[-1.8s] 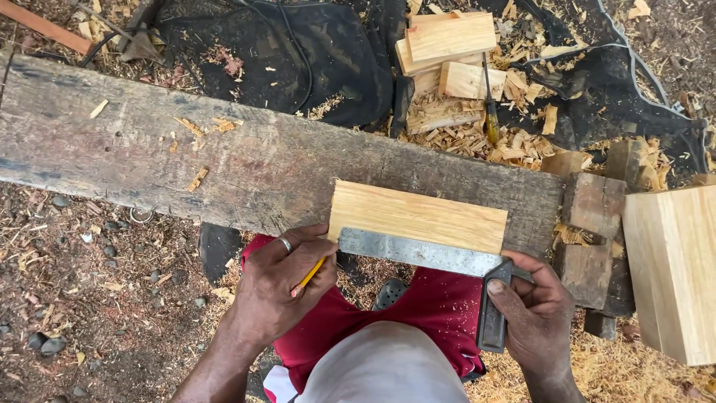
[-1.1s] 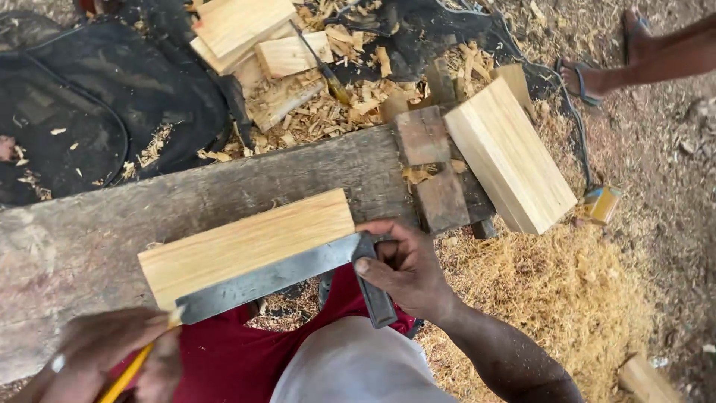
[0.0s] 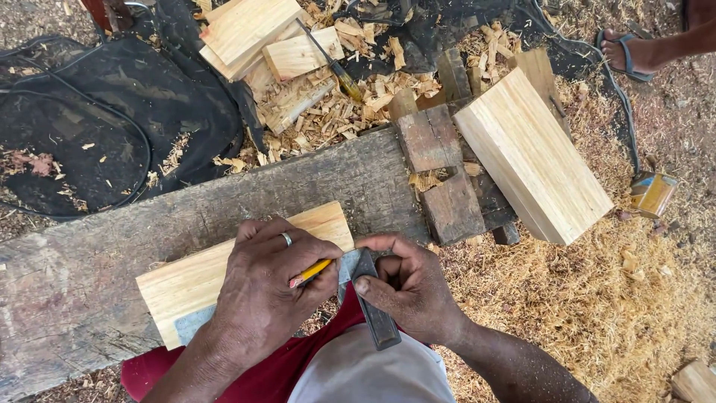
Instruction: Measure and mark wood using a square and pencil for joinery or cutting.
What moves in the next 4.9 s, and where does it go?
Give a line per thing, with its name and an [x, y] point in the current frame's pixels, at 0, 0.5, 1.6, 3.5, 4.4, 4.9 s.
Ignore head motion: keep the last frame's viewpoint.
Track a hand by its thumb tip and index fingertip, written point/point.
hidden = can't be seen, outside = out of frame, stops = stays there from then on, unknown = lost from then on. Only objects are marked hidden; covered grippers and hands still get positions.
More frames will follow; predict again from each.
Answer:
metal try square with black handle: [354, 269] [340, 272] [299, 286] [293, 312] [302, 295] [311, 299]
yellow pencil: [312, 271] [312, 239] [152, 368] [160, 387] [159, 370] outside
left hand: [333, 274]/[333, 257] [331, 253]/[323, 242] [183, 332]/[163, 335] [193, 364]/[181, 356] [192, 339]/[175, 333] [161, 382]/[167, 360]
right hand: [359, 283]/[356, 249] [353, 284]/[352, 251] [376, 281]/[383, 242] [346, 304]/[347, 271] [376, 285]/[385, 248] [372, 298]/[376, 263]

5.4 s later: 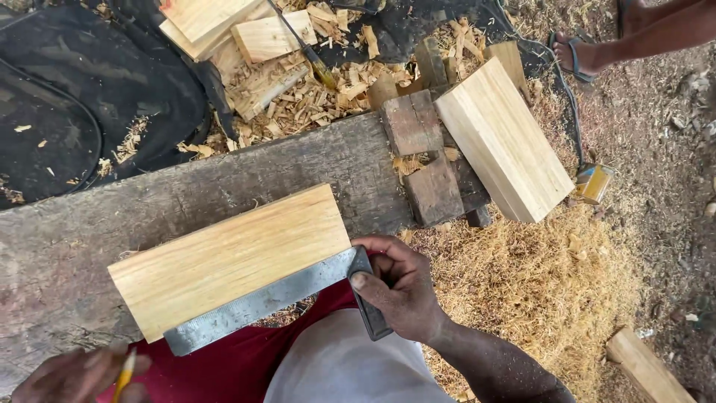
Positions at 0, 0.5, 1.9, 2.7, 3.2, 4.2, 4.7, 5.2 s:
metal try square with black handle: [291, 289] [291, 277] [304, 257] [315, 281] [333, 273] stops
yellow pencil: [125, 376] outside [109, 381] [271, 277] [300, 266] stops
left hand: [50, 366]/[65, 356] [152, 348]/[141, 335] [137, 340]/[112, 334] [298, 282]/[295, 262] [317, 271]/[317, 259] [314, 272]/[313, 262] stops
right hand: [355, 278]/[353, 245] [355, 267]/[353, 234] [356, 259]/[362, 222] [340, 286]/[339, 254] [336, 286]/[334, 253] stops

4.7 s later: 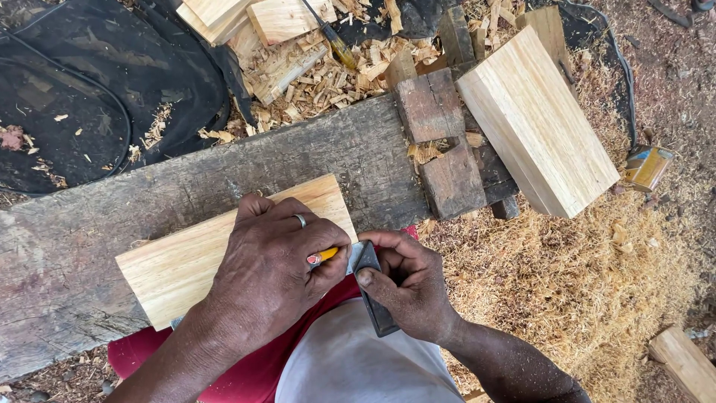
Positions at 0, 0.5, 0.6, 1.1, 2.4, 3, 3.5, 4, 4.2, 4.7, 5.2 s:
metal try square with black handle: [359, 260] [359, 260] [359, 260] [359, 259] [359, 259] [359, 259] [358, 259] [400, 137] [314, 182] [368, 175] [274, 193]
yellow pencil: [323, 256] [325, 256] [324, 256] [324, 256] [324, 257] [324, 258] [323, 258] [219, 358] [318, 285] [395, 253] [482, 218]
left hand: [340, 258]/[338, 249] [341, 260]/[339, 249] [340, 259]/[340, 249] [341, 258]/[340, 247] [342, 256]/[339, 247] [343, 257]/[340, 248] [343, 258]/[338, 247] [296, 338]/[270, 298] [344, 333]/[339, 286] [343, 321]/[346, 300] [265, 332]/[288, 293]
right hand: [361, 274]/[361, 240] [361, 274]/[360, 240] [362, 273]/[360, 239] [362, 273]/[360, 239] [361, 272]/[361, 239] [361, 273]/[361, 239] [360, 272]/[359, 238] [436, 230]/[455, 201] [368, 270]/[393, 247] [381, 299]/[332, 284] [489, 228]/[484, 217]

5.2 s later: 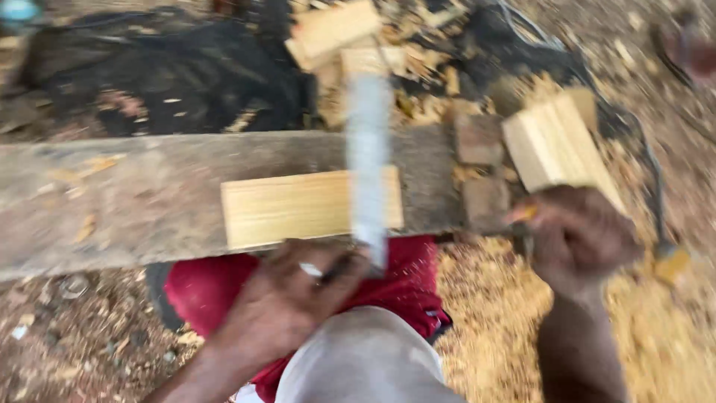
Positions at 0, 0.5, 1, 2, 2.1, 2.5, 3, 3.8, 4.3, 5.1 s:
metal try square with black handle: [368, 179] [361, 190] [362, 185] [368, 192] stops
yellow pencil: [524, 213] [420, 271] [404, 270] [404, 266] stops
left hand: [338, 289]/[366, 255] [347, 280]/[368, 246] [357, 288]/[383, 237] [350, 290]/[377, 227] [350, 289]/[377, 228] [351, 285]/[377, 226] [352, 287]/[376, 230] [352, 288]/[375, 227] stops
right hand: [528, 221]/[525, 211] [399, 287]/[394, 281] [378, 259]/[372, 280] [377, 258]/[367, 277] [376, 258]/[369, 278] stops

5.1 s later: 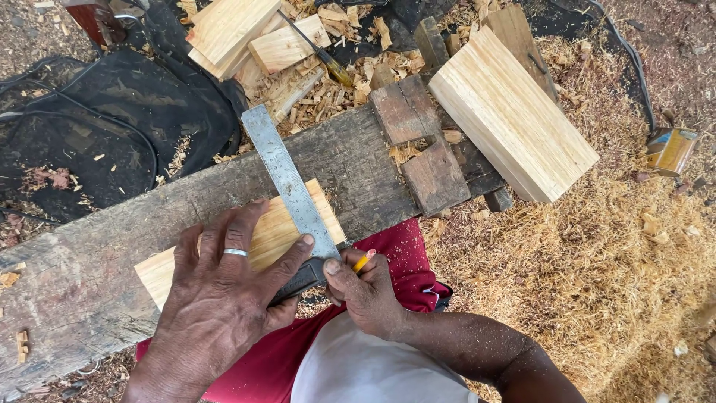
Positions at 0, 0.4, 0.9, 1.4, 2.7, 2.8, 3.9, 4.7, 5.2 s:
metal try square with black handle: [295, 198] [295, 199] [299, 205] [297, 206] [293, 202] [293, 202] [272, 294] [302, 325] [292, 313]
yellow pencil: [364, 261] [369, 251] [376, 192] [339, 200] [368, 273] [375, 282] [336, 294] [377, 331] [344, 370]
left hand: [298, 309]/[303, 241] [296, 307]/[303, 241] [296, 316]/[304, 248] [297, 318]/[303, 248] [296, 320]/[299, 246] [297, 320]/[298, 247] [296, 317]/[291, 276] [247, 337]/[234, 323] outside/[252, 374]
right hand: [331, 263]/[337, 285] [357, 259]/[350, 274] [360, 201]/[360, 182] [320, 208]/[316, 190] [349, 286]/[347, 271] [358, 294]/[355, 281] [329, 314]/[325, 300] [379, 340]/[365, 324] [345, 401]/[323, 381]

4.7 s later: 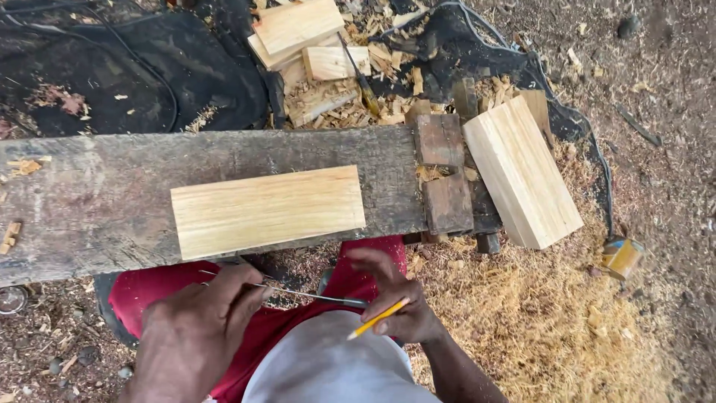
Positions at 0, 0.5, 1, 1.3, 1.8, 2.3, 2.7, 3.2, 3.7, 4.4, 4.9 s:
metal try square with black handle: [313, 296] [317, 275] [274, 173] [255, 179] [264, 202] [259, 203] [254, 205] [256, 203] [251, 205] [252, 204] [257, 201]
yellow pencil: [378, 319] [351, 338] [123, 253] [47, 154] [92, 169] [75, 161] [93, 166] [95, 167] [97, 171] [44, 192] [192, 251]
left hand: [261, 292]/[251, 276] [301, 368]/[283, 307] [126, 271]/[123, 263] [53, 181]/[51, 175] [98, 197]/[94, 189] [83, 185]/[81, 180] [99, 189]/[96, 184] [99, 191]/[96, 184] [100, 194]/[98, 188] [66, 205]/[66, 202] [205, 251]/[204, 229]
right hand: [379, 328]/[369, 311] [342, 370]/[330, 343] [296, 264]/[286, 209] [286, 258]/[261, 235] [316, 274]/[257, 271] [308, 278]/[256, 275] [301, 283]/[244, 273] [308, 280]/[240, 272] [302, 275]/[238, 273] [306, 276]/[242, 272] [311, 276]/[249, 268]

